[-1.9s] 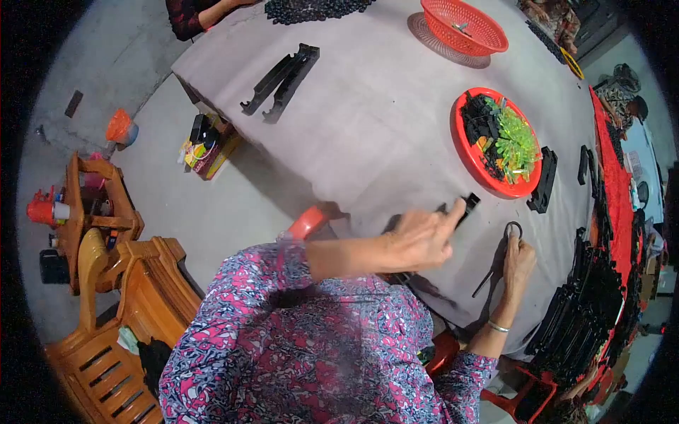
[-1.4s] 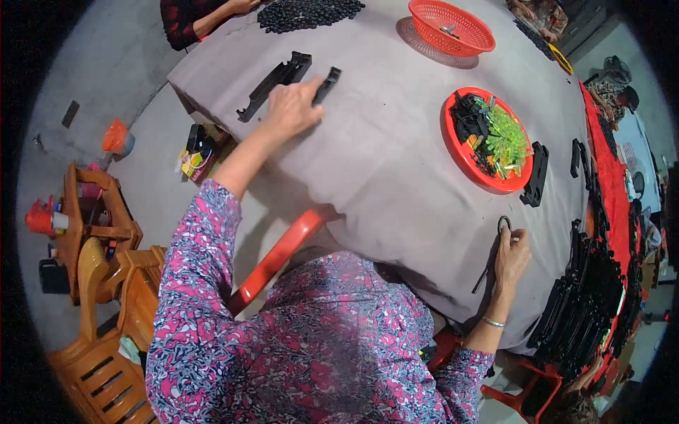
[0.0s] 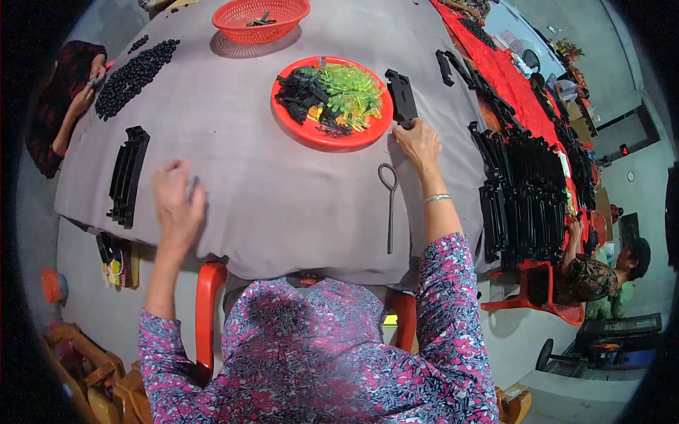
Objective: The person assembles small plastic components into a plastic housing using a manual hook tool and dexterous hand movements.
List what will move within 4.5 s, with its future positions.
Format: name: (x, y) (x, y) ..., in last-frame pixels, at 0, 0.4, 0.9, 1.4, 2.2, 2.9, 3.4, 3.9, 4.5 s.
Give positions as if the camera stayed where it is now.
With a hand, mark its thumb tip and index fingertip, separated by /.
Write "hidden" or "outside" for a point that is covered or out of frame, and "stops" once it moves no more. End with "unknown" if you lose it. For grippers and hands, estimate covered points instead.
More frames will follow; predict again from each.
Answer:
black plastic housing: (401, 100) (417, 113) (432, 105) (401, 113) (308, 190) (314, 193) (304, 191) (311, 193) (313, 195)
left hand: (196, 188)/(187, 161) (250, 212)/(244, 189) (252, 212)/(247, 193) (251, 212)/(246, 196) (249, 214)/(246, 196) (257, 209)/(254, 192) (258, 128)/(261, 111) (293, 116)/(294, 95) (284, 138)/(287, 117)
right hand: (397, 127)/(409, 128) (442, 131)/(433, 140) (460, 158)/(445, 155) (442, 173)/(426, 160) (361, 200)/(353, 214) (370, 202)/(365, 223) (360, 210)/(360, 228) (354, 209)/(358, 227) (353, 209)/(353, 227)

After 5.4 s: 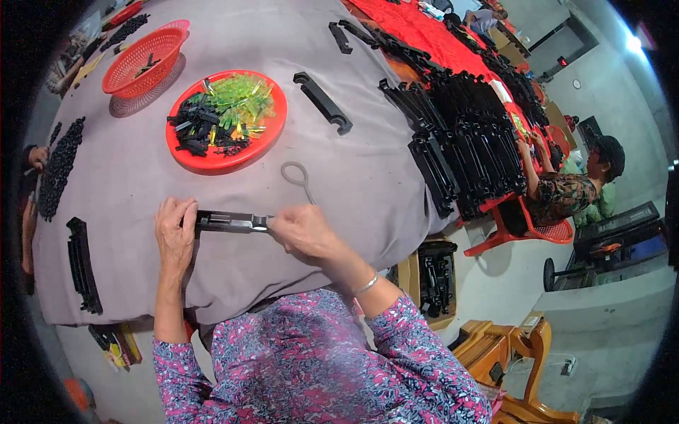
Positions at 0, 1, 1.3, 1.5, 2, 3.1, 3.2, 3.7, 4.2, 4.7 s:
black plastic housing: (226, 222) (237, 240) (233, 239) (232, 240) (228, 245) (231, 244) (230, 245) (233, 244) (252, 249) (255, 249)
small translucent green vial: hidden hidden (263, 127) (267, 123) (257, 214) (258, 207) (256, 207) (267, 205) (270, 204) (268, 199)
left hand: (192, 206)/(193, 204) (207, 211)/(203, 210) (203, 207)/(203, 208) (203, 210)/(203, 211) (202, 223)/(198, 215) (204, 220)/(199, 213) (202, 221)/(198, 214) (214, 248)/(206, 220) (231, 259)/(224, 237) (232, 257)/(229, 235)
right hand: (272, 221)/(282, 238) (267, 123)/(272, 118) (264, 128)/(268, 119) (265, 120)/(271, 116) (263, 217)/(263, 214) (264, 209)/(264, 204) (263, 210)/(263, 204) (273, 207)/(272, 204) (275, 207)/(274, 204) (276, 201)/(273, 198)

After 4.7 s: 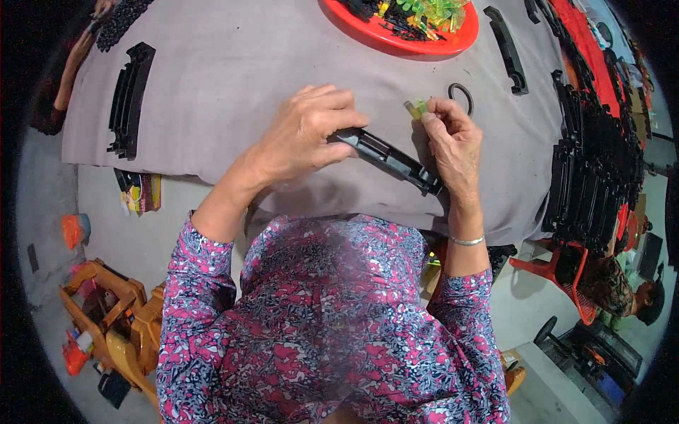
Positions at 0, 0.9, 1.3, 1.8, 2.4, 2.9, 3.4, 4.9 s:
small translucent green vial: (417, 108) (380, 163) (378, 159) (378, 157) (377, 159) (380, 160) (380, 161) hidden
left hand: (345, 149)/(356, 123) (353, 172)/(363, 150) (363, 176)/(366, 152) (371, 160)/(372, 146) (365, 160)/(368, 148) (349, 158)/(376, 144) (361, 166)/(395, 150) (346, 169)/(364, 142)
right hand: (426, 116)/(422, 110) (395, 177)/(401, 165) (392, 168)/(398, 162) (392, 160)/(398, 155) (400, 175)/(402, 159) (402, 176)/(403, 164) (402, 182)/(400, 167) (374, 177)/(367, 161)

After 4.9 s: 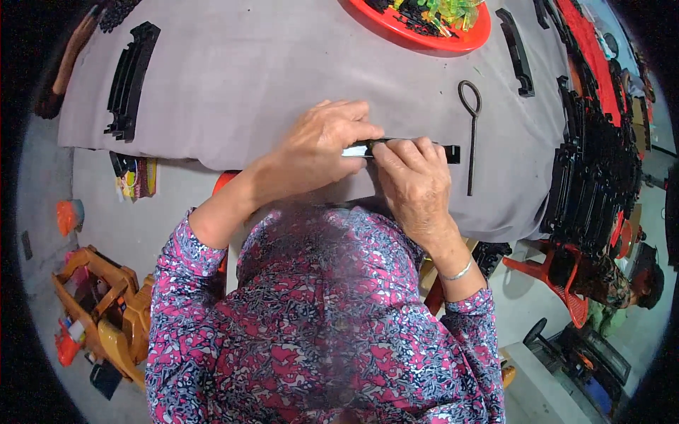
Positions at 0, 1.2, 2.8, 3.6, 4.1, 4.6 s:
black plastic housing: (380, 149) (380, 140) (381, 145) (383, 150) (401, 134) (399, 138)
small translucent green vial: hidden (380, 136) (380, 141) (382, 149) (403, 129) (399, 131)
left hand: (354, 157)/(375, 131) (342, 155)/(347, 127) (339, 162)/(347, 131) (345, 164)/(350, 135) (364, 141)/(374, 113) (355, 143)/(371, 118)
right hand: (382, 166)/(377, 150) (464, 138)/(463, 135) (459, 142)/(460, 139) (472, 147)/(471, 143) (475, 143)/(474, 140) (481, 144)/(480, 141)

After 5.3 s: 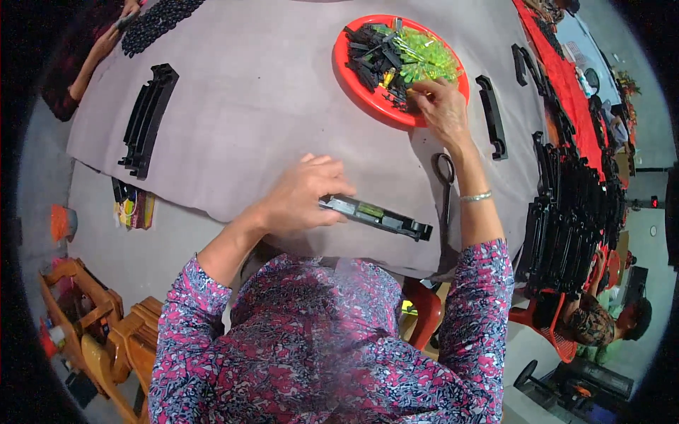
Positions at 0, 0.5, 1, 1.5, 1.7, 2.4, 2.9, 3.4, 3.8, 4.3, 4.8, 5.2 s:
small black plastic strip: hidden hidden (402, 143) (382, 192) (382, 187) (377, 215) (374, 214) (376, 215) (378, 215) hidden hidden hidden
left hand: (336, 216)/(348, 197) (337, 220)/(347, 198) (357, 197)/(365, 174) (368, 199)/(375, 202) (359, 187)/(370, 178) (345, 222)/(354, 199) (354, 225)/(358, 206) (350, 227)/(362, 202) (343, 231)/(364, 218) (343, 227)/(367, 218) (344, 233)/(360, 218) (346, 231)/(356, 218)
right hand: (418, 95)/(415, 86) (411, 86)/(407, 76) (411, 139)/(408, 133) (389, 204)/(390, 196) (397, 198)/(397, 190) (393, 214)/(395, 214) (390, 213)/(395, 212) (395, 212)/(401, 210) (395, 212)/(400, 210) (388, 210)/(395, 203) (384, 209)/(385, 201) (396, 208)/(397, 200)

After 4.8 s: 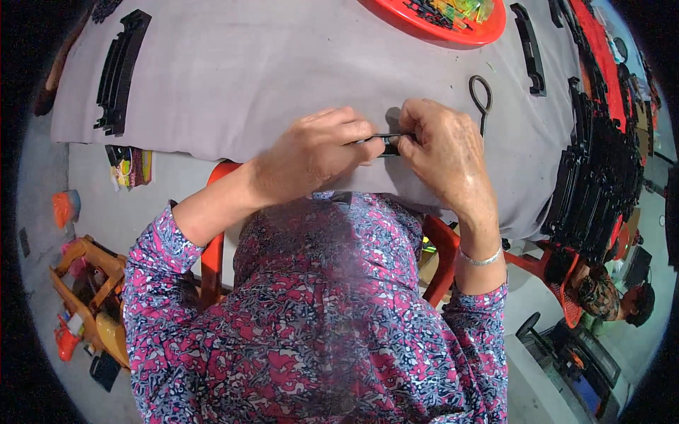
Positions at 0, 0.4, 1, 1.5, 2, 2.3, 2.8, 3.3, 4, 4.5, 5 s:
black plastic housing: (386, 144) (390, 143) (403, 145) stops
metal hook tool with loop handle: (483, 127) (483, 127) (478, 129) (533, 141) (509, 133) (511, 140) (500, 149) (513, 151) (505, 147) (512, 154) (512, 154)
left hand: (360, 164)/(380, 147) (362, 162)/(375, 146) (387, 173)/(410, 159) (382, 175)/(411, 161) (379, 176)/(412, 161) (375, 176)/(415, 162) (382, 180)/(415, 165) stops
right hand: (410, 137)/(410, 127) (424, 136)/(425, 127) (479, 127)/(486, 122) (538, 137)/(522, 110) (551, 104)/(507, 128) (557, 119)/(496, 140) (511, 147)/(467, 149) (538, 146)/(484, 147) (502, 131)/(455, 148) (560, 148)/(497, 159) (563, 151)/(501, 160)

